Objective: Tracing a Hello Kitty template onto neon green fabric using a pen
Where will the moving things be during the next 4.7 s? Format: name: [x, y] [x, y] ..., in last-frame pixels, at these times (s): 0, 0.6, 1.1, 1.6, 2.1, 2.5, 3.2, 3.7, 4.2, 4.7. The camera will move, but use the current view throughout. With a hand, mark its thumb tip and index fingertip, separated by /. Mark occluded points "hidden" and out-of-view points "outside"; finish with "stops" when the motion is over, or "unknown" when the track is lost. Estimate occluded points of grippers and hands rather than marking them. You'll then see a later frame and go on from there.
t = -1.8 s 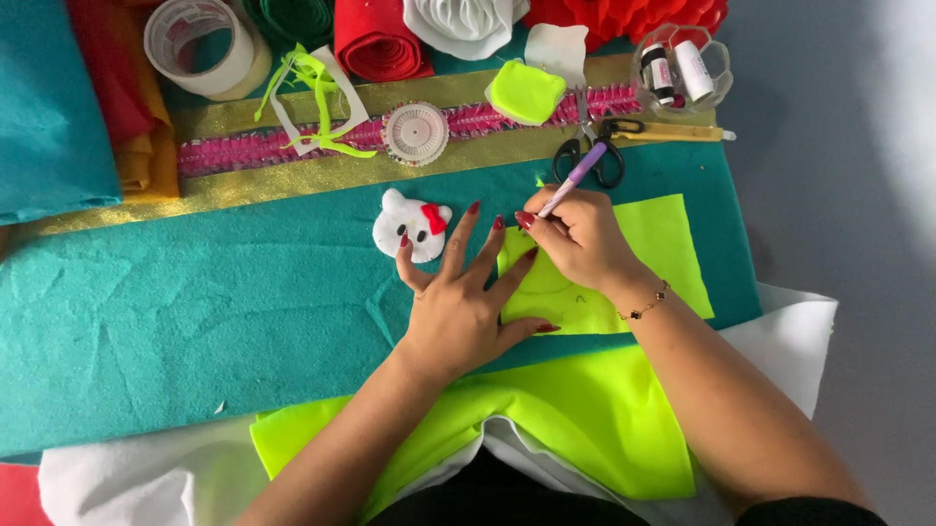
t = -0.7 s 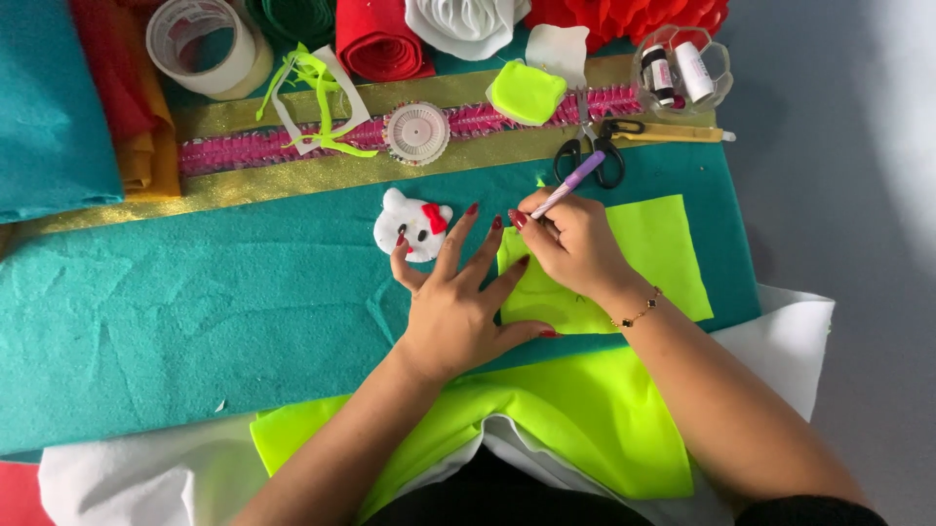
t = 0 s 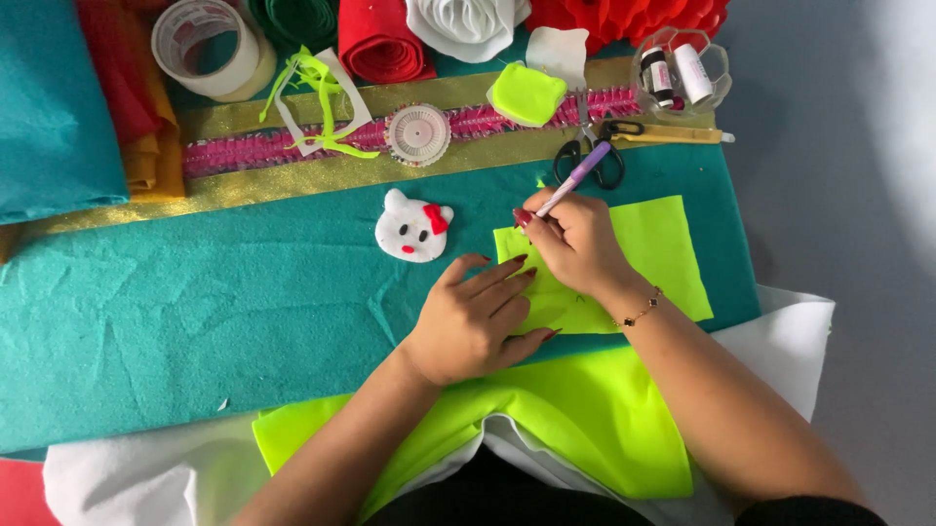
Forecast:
purple and white pen: [570, 181] [593, 174] [568, 182] [562, 205] [849, 155] [636, 195] [666, 180] [673, 146] [620, 172] [630, 175]
left hand: [555, 326]/[520, 312] [557, 335]/[524, 315] [558, 336]/[532, 293] [562, 338]/[532, 299] [538, 278]/[526, 257] [543, 282]/[517, 250] [548, 283]/[487, 243] [554, 332]/[519, 325] [552, 332]/[559, 299] [551, 338]/[551, 312]
right hand: [522, 217]/[523, 224] [535, 206]/[535, 216] [528, 215]/[525, 226] [509, 224]/[505, 227] [812, 137]/[770, 155] [587, 202]/[567, 201] [608, 181]/[583, 176] [602, 180]/[602, 192] [570, 205]/[567, 214] [577, 201]/[577, 211]

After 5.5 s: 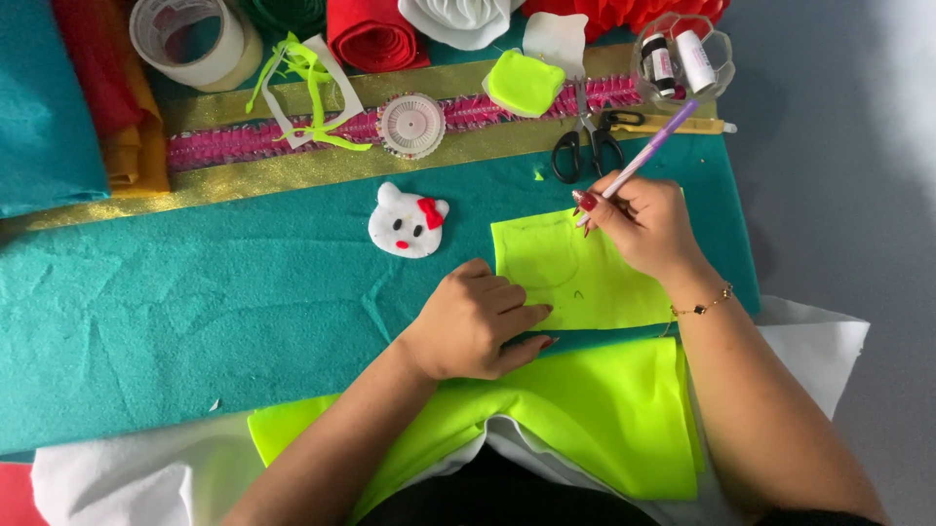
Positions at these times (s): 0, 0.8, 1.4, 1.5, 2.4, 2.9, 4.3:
purple and white pen: [638, 161] [635, 161] [640, 160] [640, 162] [630, 160] [780, 211] [505, 162]
left hand: [550, 337]/[549, 311] [551, 336]/[553, 307] [551, 336]/[552, 307] [550, 335]/[553, 308] [552, 337]/[547, 313] [443, 253]/[459, 280] [544, 324]/[511, 305]
right hand: [586, 196]/[586, 209] [579, 190]/[576, 202] [583, 189]/[581, 200] [584, 193]/[579, 205] [580, 192]/[576, 200] [755, 150]/[757, 137] [585, 178]/[619, 155]

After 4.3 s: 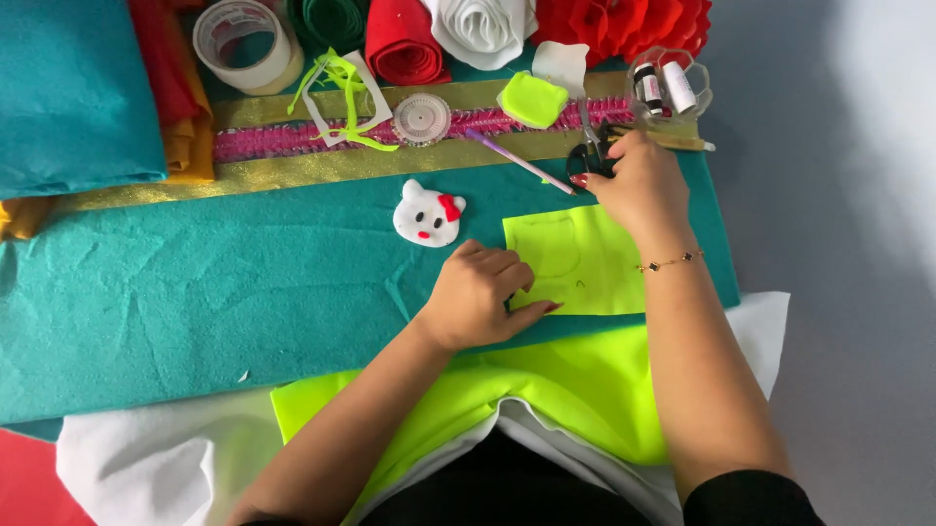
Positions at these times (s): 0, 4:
black-handled scissors: [591, 145] [617, 221]
right hand: [586, 182]/[615, 164] [637, 242]/[645, 214]

